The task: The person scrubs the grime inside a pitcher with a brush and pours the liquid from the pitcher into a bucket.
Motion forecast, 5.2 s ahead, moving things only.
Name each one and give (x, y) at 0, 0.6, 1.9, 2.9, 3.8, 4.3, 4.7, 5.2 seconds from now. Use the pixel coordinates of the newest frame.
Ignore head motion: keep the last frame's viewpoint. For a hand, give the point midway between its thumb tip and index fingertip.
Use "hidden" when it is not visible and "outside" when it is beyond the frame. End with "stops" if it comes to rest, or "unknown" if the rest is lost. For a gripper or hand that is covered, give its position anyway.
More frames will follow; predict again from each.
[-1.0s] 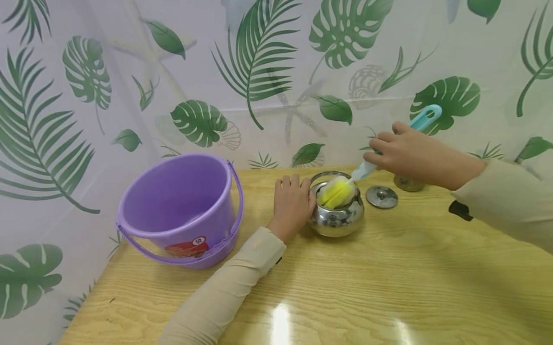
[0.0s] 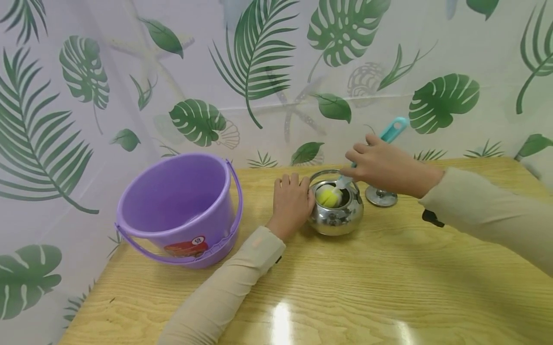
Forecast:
yellow sponge brush with teal handle: (354, 171) (345, 166) (340, 163) (343, 166) (342, 171) (336, 167) (340, 164) (347, 165)
right hand: (352, 176) (350, 167) (346, 168) (349, 169) (349, 169) (343, 163) (345, 165) (348, 178)

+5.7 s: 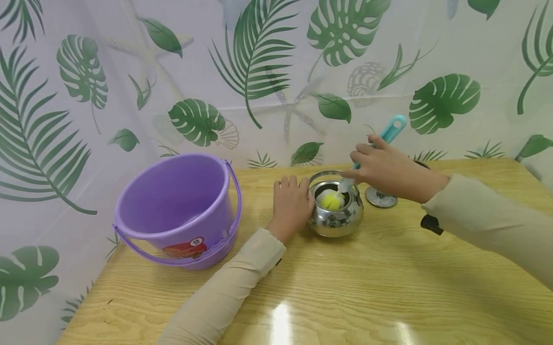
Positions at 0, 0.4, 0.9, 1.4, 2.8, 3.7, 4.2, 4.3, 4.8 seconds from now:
yellow sponge brush with teal handle: (356, 172) (356, 174) (354, 173) (348, 172) (346, 163) (365, 175) (363, 177) (363, 176) (354, 174)

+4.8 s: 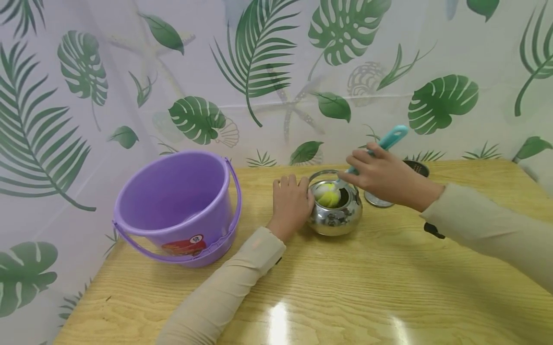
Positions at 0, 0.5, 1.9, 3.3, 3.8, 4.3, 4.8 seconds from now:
yellow sponge brush with teal handle: (353, 172) (342, 170) (347, 163) (354, 169) (353, 168) (340, 168) (334, 164)
right hand: (354, 171) (346, 169) (347, 174) (353, 173) (355, 168) (348, 166) (339, 164)

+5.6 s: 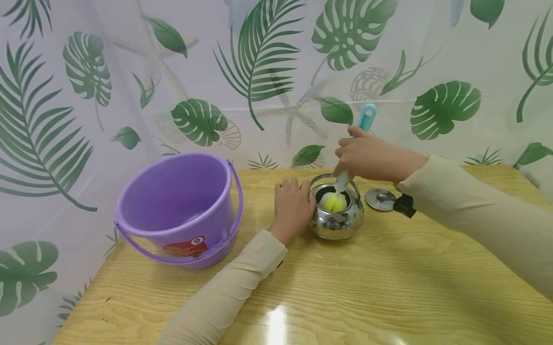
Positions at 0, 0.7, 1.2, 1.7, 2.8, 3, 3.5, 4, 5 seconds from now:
yellow sponge brush with teal handle: (347, 166) (358, 175) (353, 174) (347, 173) (336, 172) (337, 168) (343, 167) (350, 169) (357, 177)

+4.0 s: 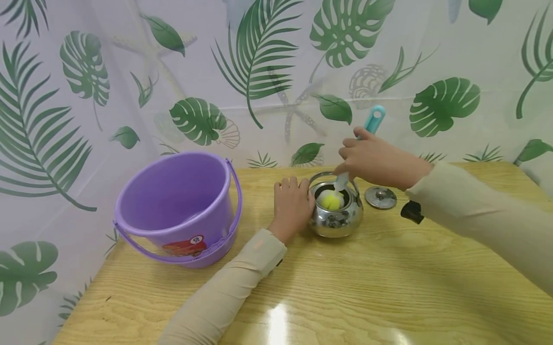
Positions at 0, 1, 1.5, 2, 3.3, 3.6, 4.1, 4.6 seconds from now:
yellow sponge brush with teal handle: (349, 167) (356, 174) (352, 173) (343, 172) (339, 162) (338, 163) (344, 161) (347, 164)

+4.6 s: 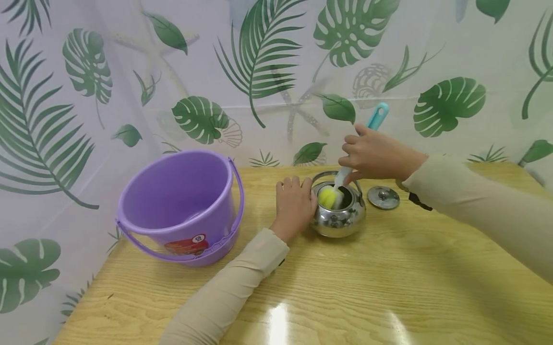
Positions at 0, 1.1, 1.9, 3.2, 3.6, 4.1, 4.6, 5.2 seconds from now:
yellow sponge brush with teal handle: (350, 164) (364, 168) (377, 155) (409, 175) (418, 173) (419, 178) (420, 183) (426, 194)
right hand: (351, 175) (363, 176) (374, 165) (405, 178) (412, 176) (410, 181) (416, 189) (426, 200)

